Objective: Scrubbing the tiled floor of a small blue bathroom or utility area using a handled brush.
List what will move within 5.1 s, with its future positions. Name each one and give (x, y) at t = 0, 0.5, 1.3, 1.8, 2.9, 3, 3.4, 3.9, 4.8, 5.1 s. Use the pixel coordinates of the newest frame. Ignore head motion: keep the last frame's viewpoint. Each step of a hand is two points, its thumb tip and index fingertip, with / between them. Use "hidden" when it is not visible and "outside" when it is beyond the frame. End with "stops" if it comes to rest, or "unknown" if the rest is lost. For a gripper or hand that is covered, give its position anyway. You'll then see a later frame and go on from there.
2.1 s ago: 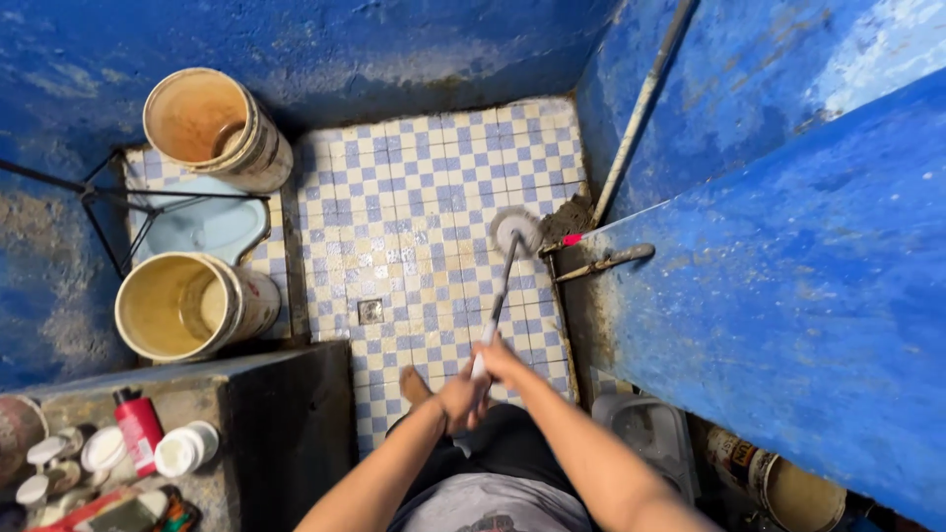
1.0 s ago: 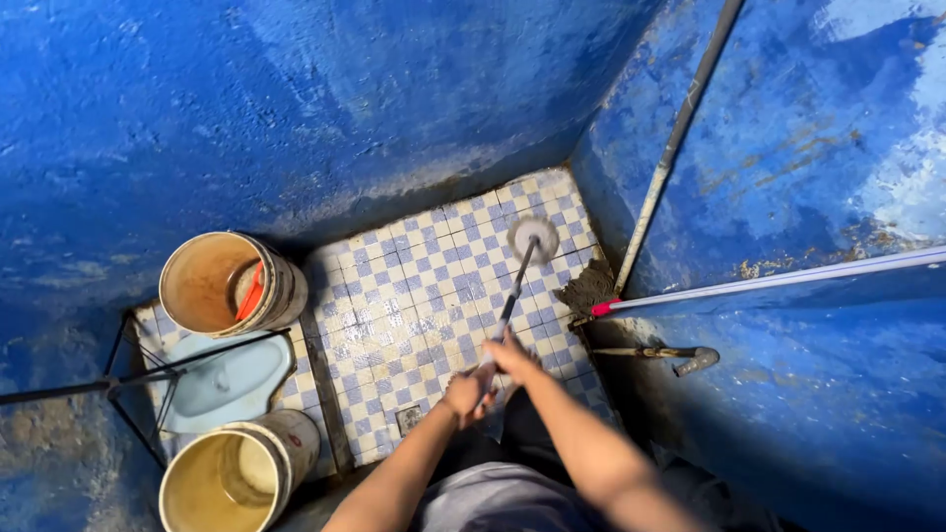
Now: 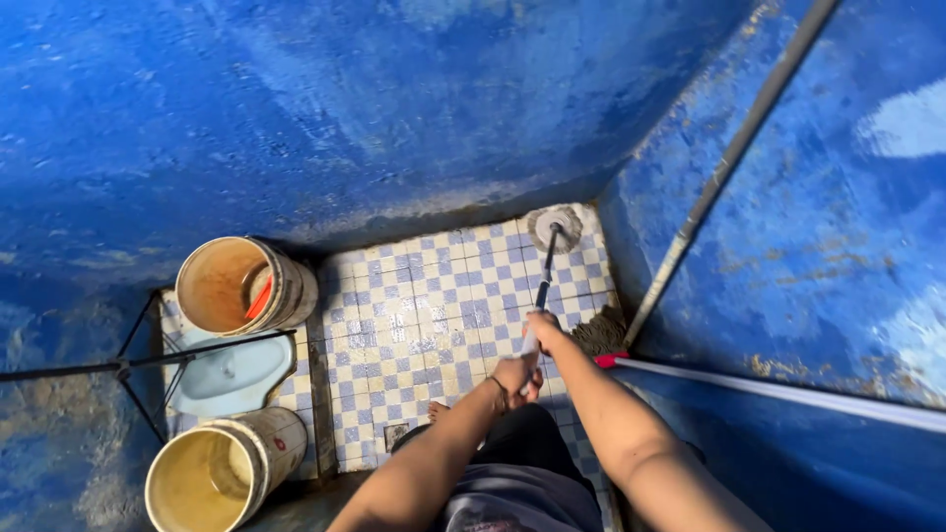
spin mop with round head and gray-white handle: (544, 287) (434, 328) (321, 378) (461, 368) (384, 499) (356, 529) outside outside outside outside
left hand: (536, 352)/(538, 360) (410, 410)/(419, 422) (359, 457)/(368, 465) (486, 470)/(478, 466) outside outside outside outside outside outside
right hand: (525, 310)/(526, 314) (412, 374)/(416, 377) (346, 423)/(359, 390) (474, 411)/(485, 396) outside/(405, 509) outside outside outside outside outside

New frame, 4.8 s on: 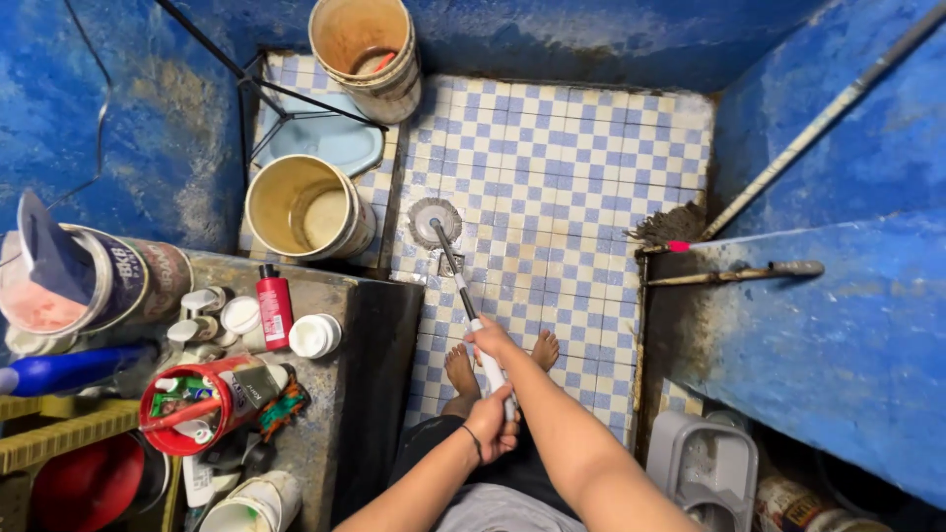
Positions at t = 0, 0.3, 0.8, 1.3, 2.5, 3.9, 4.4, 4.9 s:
spin mop with round head and gray-white handle: (461, 287) (530, 307) (620, 314) (635, 314) (584, 339) (589, 193) (656, 126) (666, 76)
left hand: (506, 380)/(512, 410) (562, 421)/(561, 447) (602, 422)/(603, 433) (658, 398)/(669, 416) (582, 419)/(584, 447) (559, 256)/(565, 282) (621, 189)/(626, 216) (630, 148)/(613, 176)
right hand: (469, 338)/(478, 313) (525, 360)/(539, 337) (582, 358)/(587, 352) (613, 357)/(603, 360) (555, 388)/(559, 383) (560, 260)/(552, 265) (618, 181)/(613, 197) (635, 132)/(629, 145)

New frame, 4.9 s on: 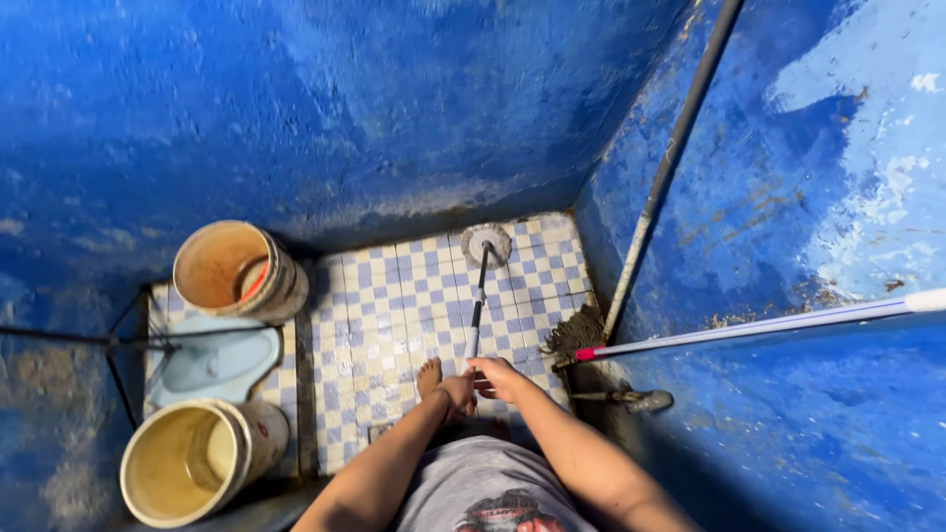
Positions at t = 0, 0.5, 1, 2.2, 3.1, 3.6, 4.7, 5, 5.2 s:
spin mop with round head and gray-white handle: (479, 300) (445, 254) (440, 258) (482, 332) (437, 426) (458, 393) (492, 335) (461, 417) (436, 374)
left hand: (473, 369)/(467, 399) (442, 295)/(445, 311) (431, 282)/(425, 296) (483, 404)/(485, 428) (431, 509)/(430, 522) (466, 464)/(458, 468) (510, 431)/(514, 447) (480, 526)/outside (450, 463)/(473, 485)
right hand: (468, 359)/(469, 369) (435, 283)/(440, 299) (431, 279)/(430, 287) (463, 378)/(463, 386) (420, 472)/(419, 477) (451, 446)/(446, 452) (487, 382)/(490, 381) (458, 482)/(465, 473) (440, 427)/(447, 422)

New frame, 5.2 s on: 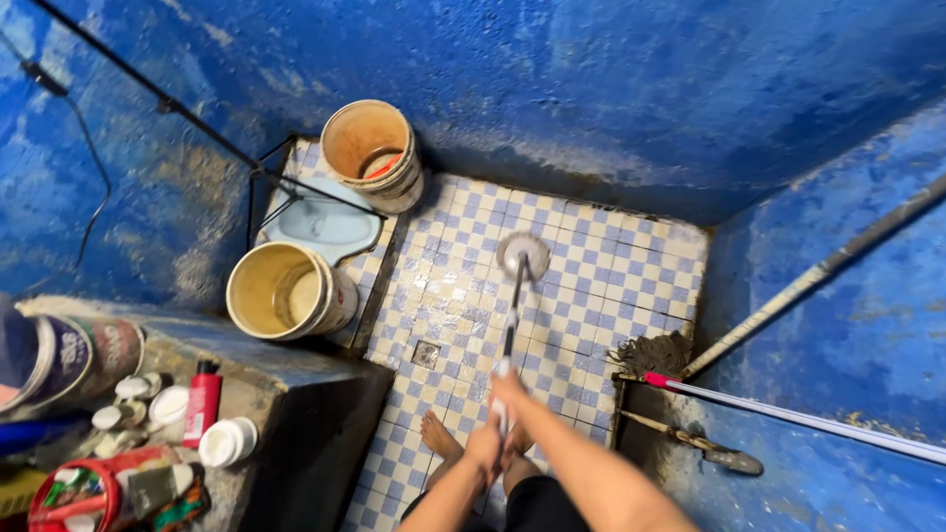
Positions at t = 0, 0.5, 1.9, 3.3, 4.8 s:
spin mop with round head and gray-white handle: (511, 322) (466, 370) (380, 368) (520, 463) outside
left hand: (493, 409)/(506, 439) (453, 476)/(458, 509) (373, 441)/(383, 458) outside outside
right hand: (491, 372)/(498, 370) (448, 442)/(470, 420) (378, 414)/(384, 403) (491, 520)/(495, 513) outside

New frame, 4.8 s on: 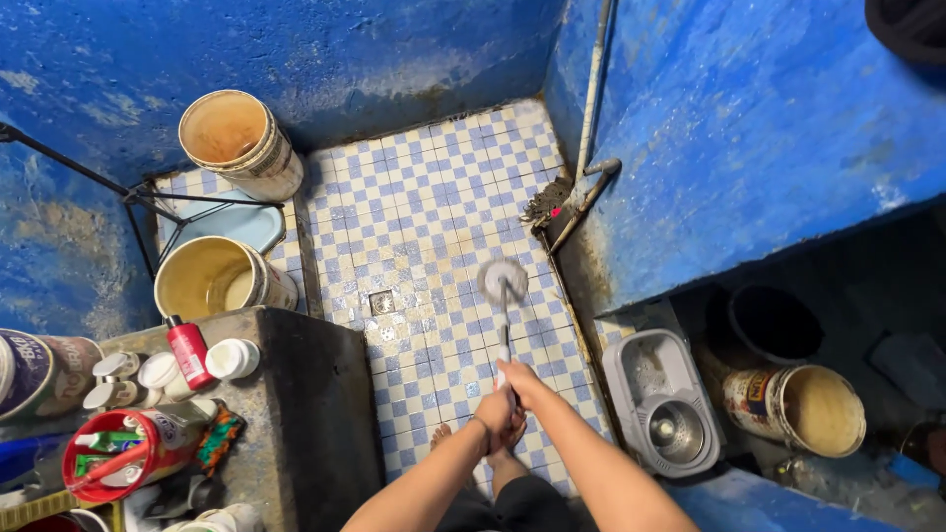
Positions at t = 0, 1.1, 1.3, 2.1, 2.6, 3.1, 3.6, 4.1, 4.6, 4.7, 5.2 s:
spin mop with round head and gray-white handle: (504, 334) (513, 301) (551, 351) (597, 333) (571, 275) (577, 325) (572, 310) (508, 282) (458, 340) (451, 364) (409, 300)
left hand: (508, 382)/(517, 402) (522, 354)/(530, 379) (577, 431)/(601, 465) (609, 385)/(594, 376) (584, 323)/(578, 335) (607, 376)/(592, 371) (594, 372)/(593, 362) (535, 337)/(546, 353) (464, 430)/(473, 442) (450, 458)/(459, 471) (421, 362)/(431, 365)
right hand: (496, 359)/(496, 373) (509, 341)/(512, 344) (557, 417)/(555, 406) (628, 403)/(618, 398) (586, 331)/(578, 330) (613, 396)/(605, 399) (611, 382)/(612, 366) (537, 336)/(535, 326) (456, 389)/(459, 390) (449, 415)/(453, 413) (428, 338)/(430, 345)

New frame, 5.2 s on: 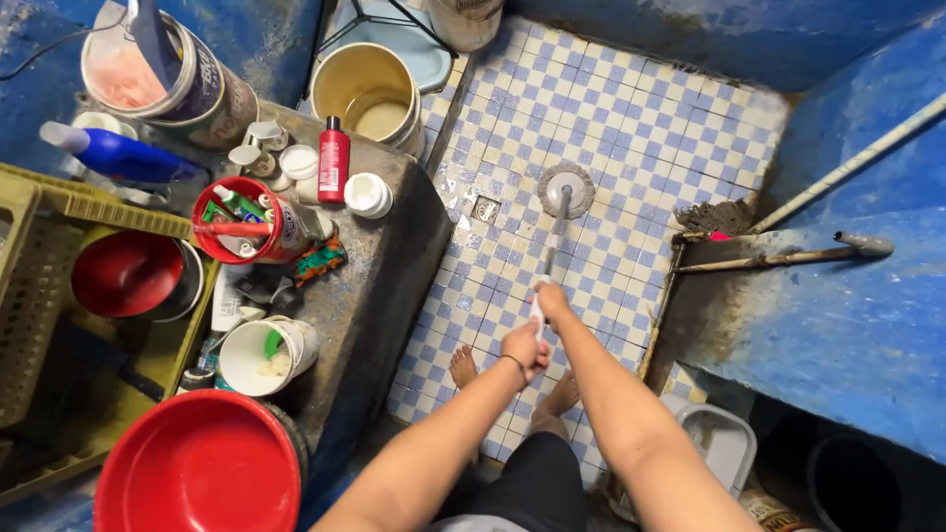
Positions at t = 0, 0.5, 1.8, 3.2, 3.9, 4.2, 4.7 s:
spin mop with round head and gray-white handle: (551, 248) (477, 319) (573, 368) (484, 393) (592, 437) (519, 424) (524, 428)
left hand: (533, 322)/(540, 331) (445, 410)/(452, 422) (578, 466)/(580, 473) (487, 497)/(492, 489) (567, 500)/(561, 512) (509, 516)/(511, 515) outside
right hand: (534, 288)/(531, 295) (460, 366)/(461, 360) (558, 406)/(555, 402) (472, 416)/(470, 420) (556, 431)/(554, 436) (485, 434)/(484, 436) (511, 440)/(513, 443)

